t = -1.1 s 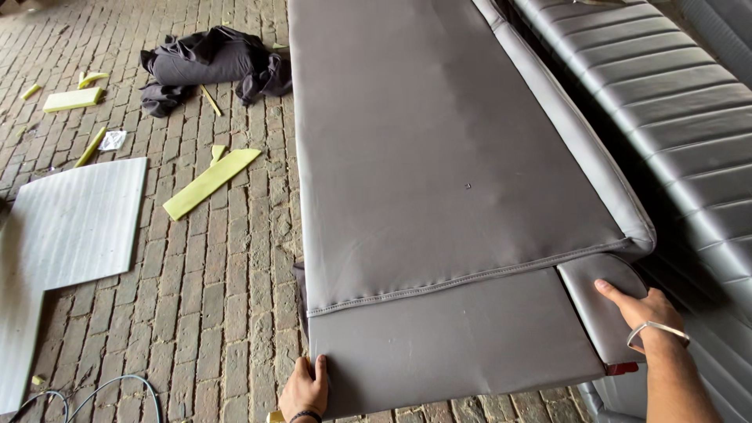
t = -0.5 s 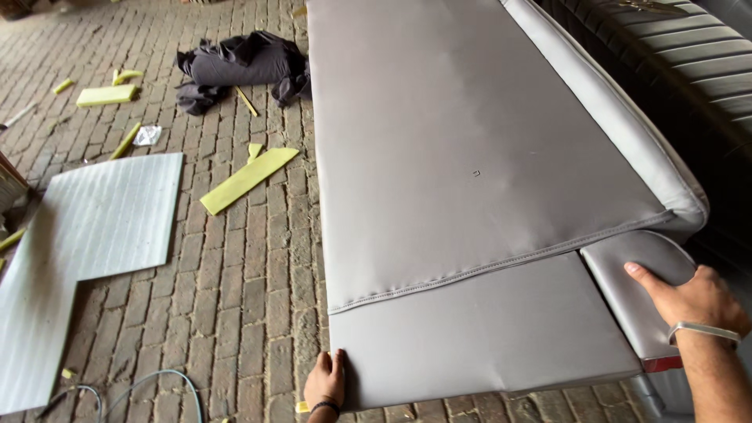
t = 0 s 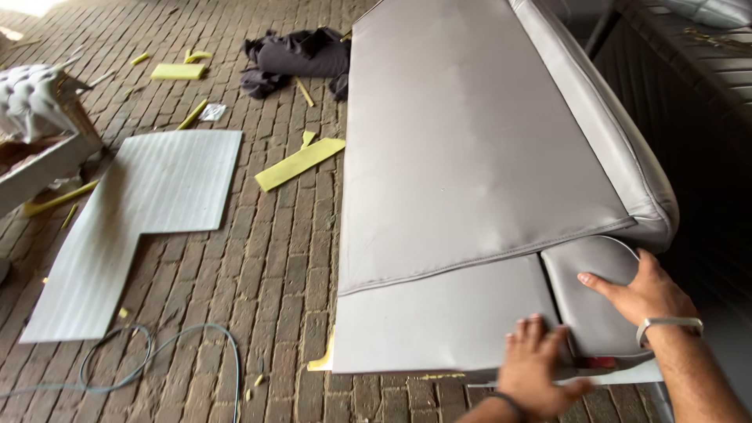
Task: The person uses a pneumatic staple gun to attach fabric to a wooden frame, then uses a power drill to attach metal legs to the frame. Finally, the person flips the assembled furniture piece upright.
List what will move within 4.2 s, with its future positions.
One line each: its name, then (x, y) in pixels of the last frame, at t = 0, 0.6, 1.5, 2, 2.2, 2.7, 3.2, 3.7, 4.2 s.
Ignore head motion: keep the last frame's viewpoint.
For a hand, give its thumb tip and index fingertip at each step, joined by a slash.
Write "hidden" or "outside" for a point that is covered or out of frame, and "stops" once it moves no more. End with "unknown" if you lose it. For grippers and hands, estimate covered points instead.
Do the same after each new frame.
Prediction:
grey leather sofa with one armrest: (488, 176) (440, 199) (346, 227) (365, 176) stops
left hand: (575, 379)/(543, 323) (505, 337)/(449, 294) outside outside outside outside (80, 384)/(88, 382) (88, 270)/(95, 271) (141, 167)/(148, 170)
right hand: (578, 278)/(640, 251) (551, 297)/(538, 294) (412, 394)/(417, 390) (321, 336)/(324, 334) (257, 303)/(263, 291) (220, 266)/(227, 235) (220, 238)/(242, 206) (239, 170)/(258, 152) (244, 115)/(259, 103)

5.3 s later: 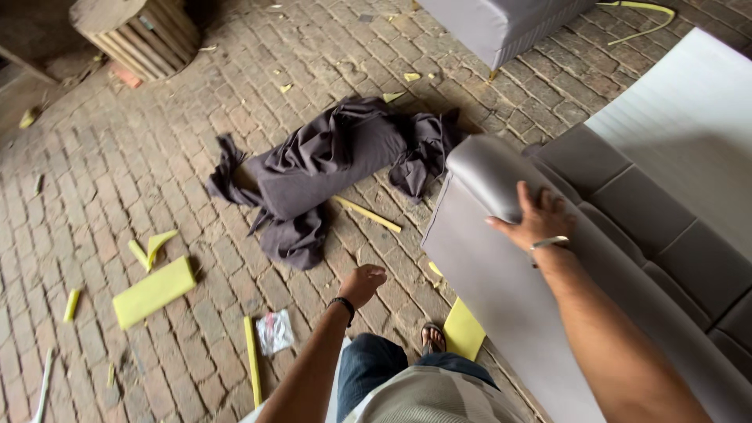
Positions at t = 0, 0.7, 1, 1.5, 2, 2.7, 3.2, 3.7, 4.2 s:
large rectangular white foam sheet: (687, 141) (687, 141) (687, 141) (687, 141) (687, 141) (687, 141) (741, 135) (709, 156) (745, 162)
left hand: (384, 277)/(382, 272) (416, 125)/(420, 128) (450, 87)/(453, 91) (545, 13)/(544, 22) outside outside (718, 1)/(717, 10) (705, 45)/(719, 47) (711, 16)/(714, 27)
right hand: (490, 223)/(526, 182) (471, 134)/(494, 143) (490, 135)/(502, 148) (561, 79)/(564, 95) (640, 33)/(638, 53) outside (713, 4)/(706, 15) (678, 27)/(670, 35) (742, 22)/(723, 51)

